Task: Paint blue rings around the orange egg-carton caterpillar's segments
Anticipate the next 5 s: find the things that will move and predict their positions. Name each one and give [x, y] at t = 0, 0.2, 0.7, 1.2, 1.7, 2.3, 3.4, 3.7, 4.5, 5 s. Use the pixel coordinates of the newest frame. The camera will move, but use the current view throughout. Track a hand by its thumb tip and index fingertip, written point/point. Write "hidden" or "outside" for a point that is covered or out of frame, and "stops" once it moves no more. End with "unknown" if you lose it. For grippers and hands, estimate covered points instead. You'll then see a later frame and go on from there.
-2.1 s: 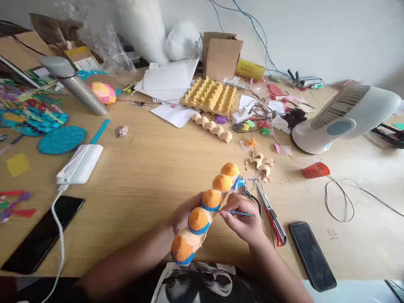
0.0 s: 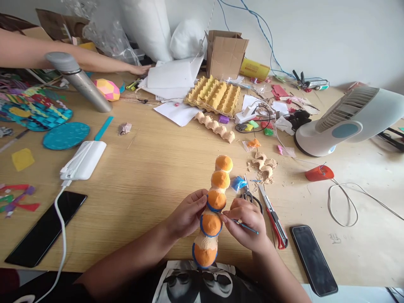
orange egg-carton caterpillar: [217, 200] [217, 200] [218, 200] [218, 200] [218, 199] [220, 200] [222, 199] [222, 201] [223, 203] [224, 205]
thin blue craft tool: [243, 225] [243, 224] [246, 223] [241, 224] [243, 224] [242, 223] [243, 218] [243, 218] [242, 215] [242, 211]
left hand: [208, 196]/[212, 200] [207, 196]/[212, 200] [209, 197]/[211, 201] [211, 198]/[210, 203] [212, 197]/[211, 204] [212, 199]/[212, 204] [214, 205]/[217, 202] [217, 205]/[218, 202] [219, 208]/[222, 205] [220, 211]/[225, 207]
right hand: [223, 216]/[225, 223] [223, 216]/[225, 223] [226, 214]/[230, 223] [224, 216]/[223, 221] [226, 214]/[227, 220] [224, 215]/[227, 221] [225, 208]/[229, 217] [225, 209]/[230, 219] [225, 205]/[231, 216] [225, 205]/[231, 214]

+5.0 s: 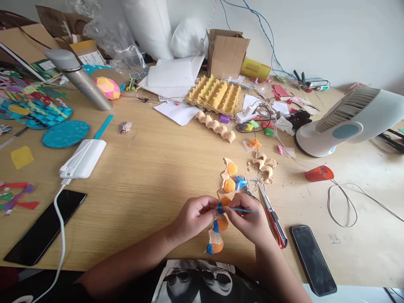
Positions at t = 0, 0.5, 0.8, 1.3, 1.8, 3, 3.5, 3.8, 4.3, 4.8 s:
orange egg-carton caterpillar: [223, 205] [223, 206] [223, 207] [223, 207] [221, 200] [217, 196] stops
thin blue craft tool: [242, 210] [241, 206] [243, 207] [244, 207] [263, 199] [236, 202] [236, 202] [235, 203] [236, 206] [237, 207]
left hand: [219, 210]/[225, 206] [220, 211]/[225, 211] [220, 212]/[224, 214] [221, 212]/[223, 214] [214, 204]/[216, 200] [208, 191]/[211, 199] [206, 192]/[210, 202] [208, 193]/[210, 200] [210, 199]/[212, 200] unknown
right hand: [225, 205]/[231, 214] [225, 203]/[229, 210] [226, 204]/[232, 211] [226, 203]/[233, 211] [256, 191]/[254, 194] [226, 197]/[223, 197] [226, 198]/[223, 198] [225, 198]/[222, 198] [226, 201]/[222, 199] [223, 205]/[222, 200]

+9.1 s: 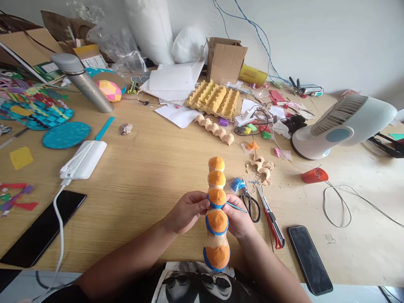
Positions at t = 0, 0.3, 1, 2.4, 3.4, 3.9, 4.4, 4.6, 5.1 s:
orange egg-carton caterpillar: [217, 199] [217, 196] [214, 197] [212, 197] [217, 202] [211, 205] [207, 202] stops
thin blue craft tool: [235, 206] [236, 205] [235, 205] [232, 207] [237, 196] [229, 198] [246, 191] hidden hidden
left hand: [209, 202]/[212, 204] [208, 196]/[212, 203] [206, 191]/[209, 201] [207, 187]/[212, 195] [212, 192]/[215, 198] [206, 189]/[208, 191] [199, 186]/[200, 190] [197, 186]/[198, 188] [196, 182]/[200, 178]
right hand: [223, 207]/[221, 202] [223, 203]/[222, 198] [225, 200]/[220, 200] [219, 204]/[217, 200] [225, 187]/[223, 187] [220, 190]/[215, 191] [241, 181]/[236, 178] [242, 187]/[236, 173] [235, 187]/[228, 180]

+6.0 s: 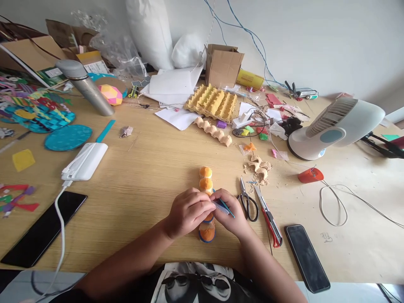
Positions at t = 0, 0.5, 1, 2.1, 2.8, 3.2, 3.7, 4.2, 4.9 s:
thin blue craft tool: [224, 207] [225, 207] [234, 206] [231, 201] [227, 211] [228, 214] [232, 205] stops
left hand: [211, 206]/[215, 207] [213, 203]/[219, 202] [210, 204]/[216, 207] [211, 201]/[215, 194] [213, 206]/[215, 200] [210, 203]/[213, 201] [216, 213]/[222, 204] [217, 214]/[219, 212] [213, 207]/[218, 202]
right hand: [211, 206]/[209, 203] [213, 206]/[209, 201] [228, 218]/[216, 202] [215, 206]/[217, 192] [215, 208]/[213, 203] [216, 210]/[212, 202] [219, 216]/[214, 210] [218, 219]/[213, 215] [216, 209]/[217, 209]

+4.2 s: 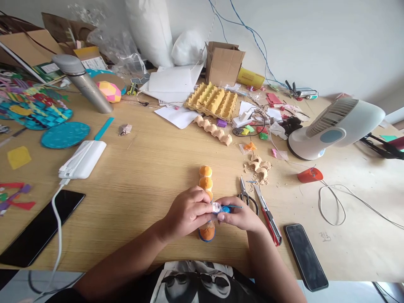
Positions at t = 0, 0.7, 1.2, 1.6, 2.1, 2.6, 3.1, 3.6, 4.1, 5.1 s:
plastic bag of blue clay: [222, 208] [223, 203] [222, 204] [223, 204] [222, 202] [222, 198] [214, 204] [218, 204] stops
small piece of blue clay: hidden hidden hidden hidden [212, 204] [201, 188] [204, 198] [207, 219] [209, 210] [204, 195]
left hand: [218, 214]/[219, 211] [213, 206]/[218, 201] [214, 208]/[218, 201] [212, 206]/[217, 205] [210, 205]/[214, 204] [208, 200]/[204, 187] [207, 199]/[207, 196] [209, 213]/[211, 218] [211, 211]/[213, 208] [210, 212]/[206, 190]
right hand: [218, 218]/[213, 215] [216, 208]/[217, 209] [216, 209]/[215, 209] [216, 208]/[215, 206] [213, 204]/[215, 205] [222, 198]/[217, 196] [211, 211]/[206, 197] [221, 208]/[213, 193] stops

